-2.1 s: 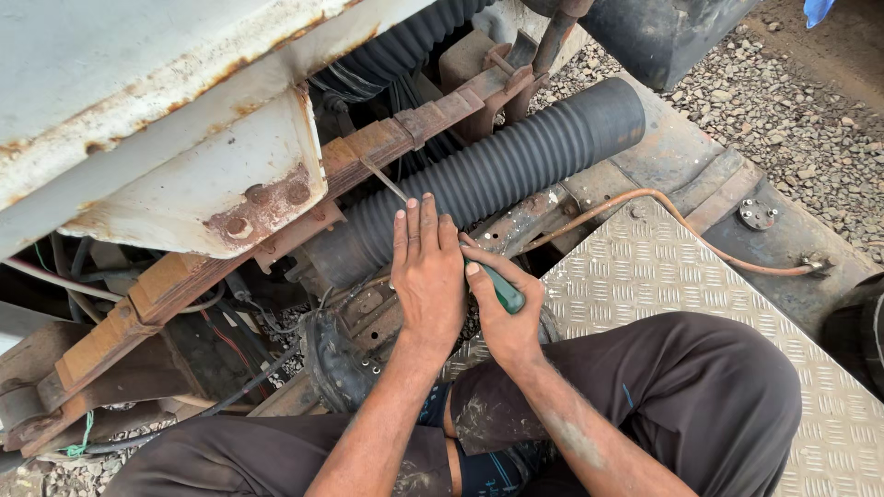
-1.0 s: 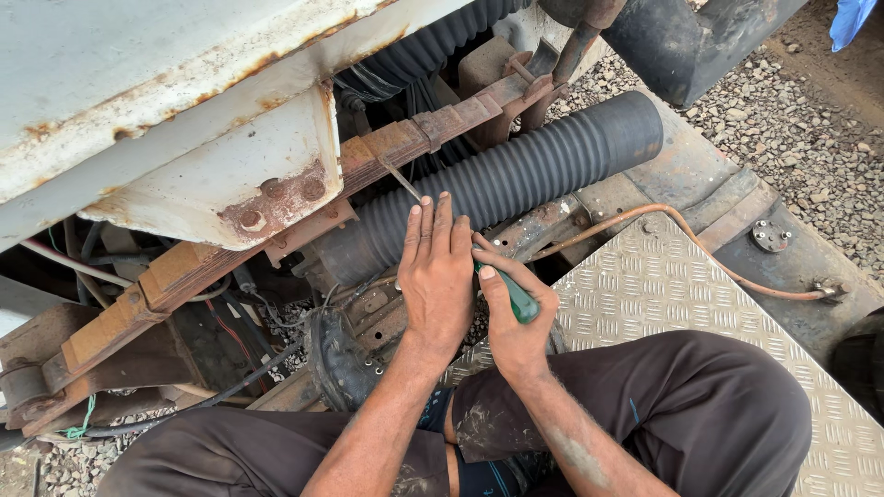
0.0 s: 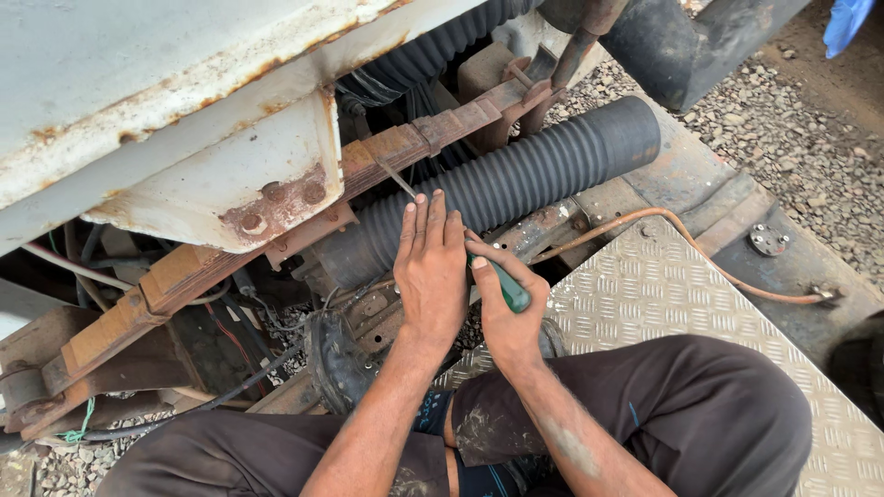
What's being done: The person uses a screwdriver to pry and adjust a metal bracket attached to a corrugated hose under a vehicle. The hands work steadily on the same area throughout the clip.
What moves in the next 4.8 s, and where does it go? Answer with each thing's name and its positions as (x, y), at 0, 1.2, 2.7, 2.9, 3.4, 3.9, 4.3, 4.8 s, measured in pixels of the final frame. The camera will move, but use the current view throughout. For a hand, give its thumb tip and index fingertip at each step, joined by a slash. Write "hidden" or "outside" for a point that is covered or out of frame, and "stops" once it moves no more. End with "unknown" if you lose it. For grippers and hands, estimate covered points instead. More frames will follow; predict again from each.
green-handled screwdriver: (456, 235) (463, 233) (469, 223) (473, 212) (488, 240) (486, 234) (481, 227) (474, 219)
left hand: (454, 234)/(446, 212) (457, 220)/(451, 201) (461, 213)/(460, 188) (462, 204)/(462, 180) (481, 241)/(481, 205) (484, 224)/(480, 197) (478, 217)/(471, 195) (469, 205)/(464, 185)
right hand: (478, 259)/(466, 240) (481, 249)/(473, 230) (484, 237)/(477, 219) (486, 226)/(479, 209) (507, 252)/(501, 233) (509, 248)/(501, 229) (501, 244)/(492, 227) (487, 229)/(480, 211)

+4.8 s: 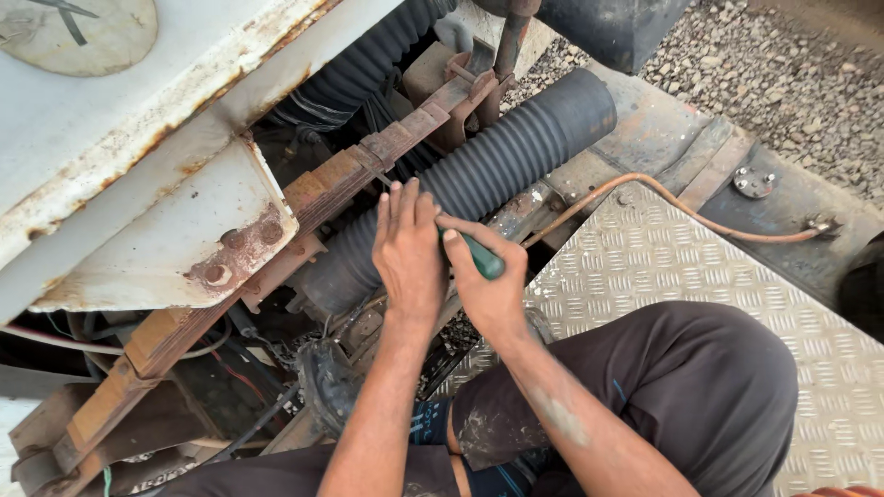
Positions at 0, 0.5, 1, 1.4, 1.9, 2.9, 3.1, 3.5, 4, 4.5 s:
green-handled screwdriver: (438, 225) (435, 208) (426, 212) (434, 216) (432, 219) (430, 220) (438, 206) stops

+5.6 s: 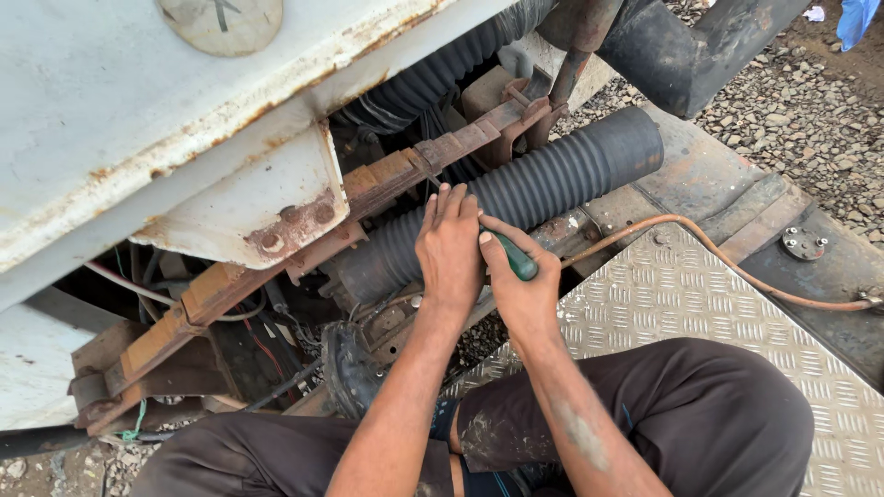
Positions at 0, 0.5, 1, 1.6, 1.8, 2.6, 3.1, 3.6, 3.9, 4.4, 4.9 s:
left hand: (471, 220)/(468, 201) (476, 223)/(472, 202) (486, 216)/(478, 202) (479, 217)/(472, 202) (477, 215)/(471, 199) (468, 222)/(462, 194) (455, 210)/(454, 188) (471, 213)/(467, 193) (484, 221)/(479, 197) (474, 220)/(473, 200) (474, 226)/(471, 200)
right hand: (485, 240)/(481, 222) (492, 241)/(487, 223) (502, 238)/(495, 221) (491, 239)/(486, 220) (488, 241)/(483, 221) (479, 240)/(478, 221) (467, 234)/(464, 213) (485, 236)/(482, 216) (501, 236)/(500, 216) (492, 238)/(490, 216) (490, 246)/(487, 226)

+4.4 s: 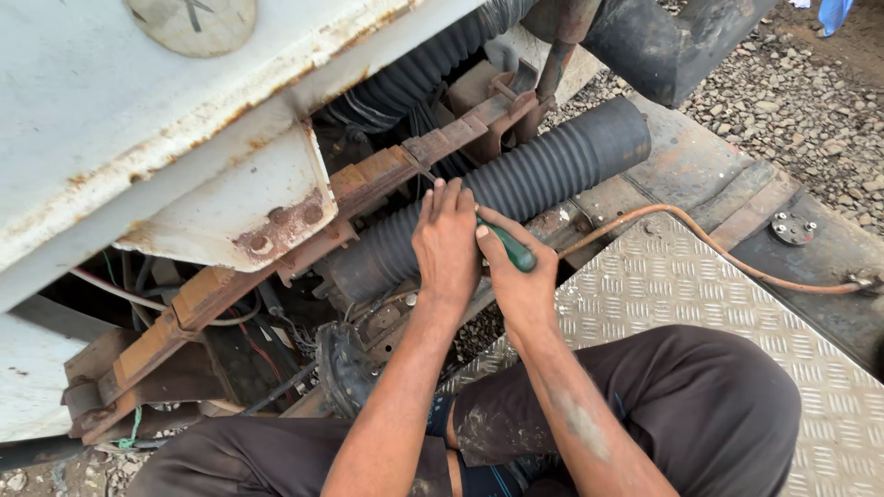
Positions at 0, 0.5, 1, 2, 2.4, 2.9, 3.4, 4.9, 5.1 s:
green-handled screwdriver: (474, 217) (471, 227) (476, 221) (481, 221) (478, 223) (468, 222) (466, 228) (461, 225) (440, 240)
left hand: (464, 216)/(462, 196) (464, 222)/(460, 196) (468, 222)/(462, 199) (475, 219)/(469, 197) (471, 219)/(466, 199) (459, 218)/(456, 195) (461, 221)/(458, 194) (461, 228)/(455, 200) (442, 249)/(447, 222)
right hand: (481, 234)/(479, 212) (480, 242)/(476, 221) (485, 239)/(483, 218) (491, 238)/(488, 218) (487, 239)/(485, 219) (474, 241)/(472, 218) (469, 239)/(470, 217) (473, 267)/(469, 241) (475, 269)/(462, 253)

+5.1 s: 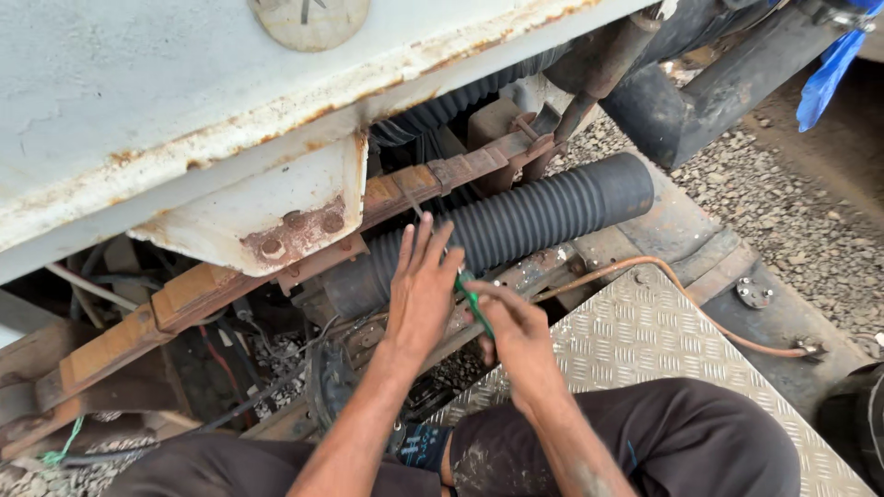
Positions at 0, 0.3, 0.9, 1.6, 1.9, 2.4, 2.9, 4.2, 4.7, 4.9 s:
green-handled screwdriver: (449, 262) (480, 238) (473, 268) (496, 267) (492, 259) (489, 261) (543, 253) (486, 273) stops
left hand: (447, 271)/(457, 245) (446, 246)/(428, 212) (481, 267)/(496, 258) (500, 276)/(501, 268) (504, 276)/(514, 273) (497, 272)/(509, 273) (473, 267)/(484, 262) (485, 267)/(483, 246) (492, 262)/(487, 252) (489, 271)/(488, 259)
right hand: (484, 296)/(470, 278) (500, 296)/(507, 259) (482, 331)/(490, 296) (507, 312)/(514, 278) (502, 302)/(508, 268) (496, 304)/(509, 272) (535, 274)/(526, 264) (520, 317)/(501, 305) (532, 303)/(503, 304) (534, 308)/(504, 312)

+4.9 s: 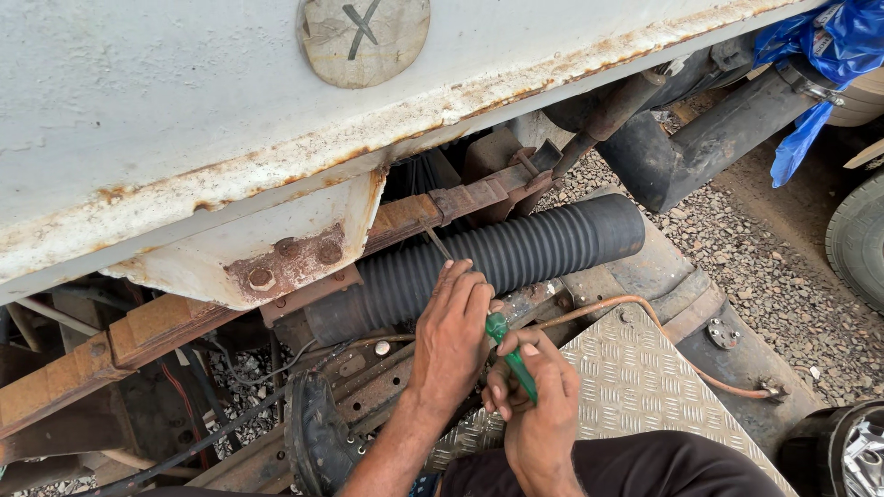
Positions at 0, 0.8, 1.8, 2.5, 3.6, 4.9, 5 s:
green-handled screwdriver: (481, 306) (486, 299) (483, 294) (477, 282) (467, 280) (459, 276) (459, 285)
left hand: (484, 305)/(484, 292) (492, 307)/(489, 289) (491, 293)/(482, 283) (483, 278)/(474, 262) (474, 281)/(468, 270) stops
right hand: (532, 347)/(501, 349) (533, 346)/(512, 347) (524, 335)/(503, 336) (516, 318)/(494, 321) (512, 318)/(489, 320) (500, 315)/(476, 317) (499, 319)/(476, 322)

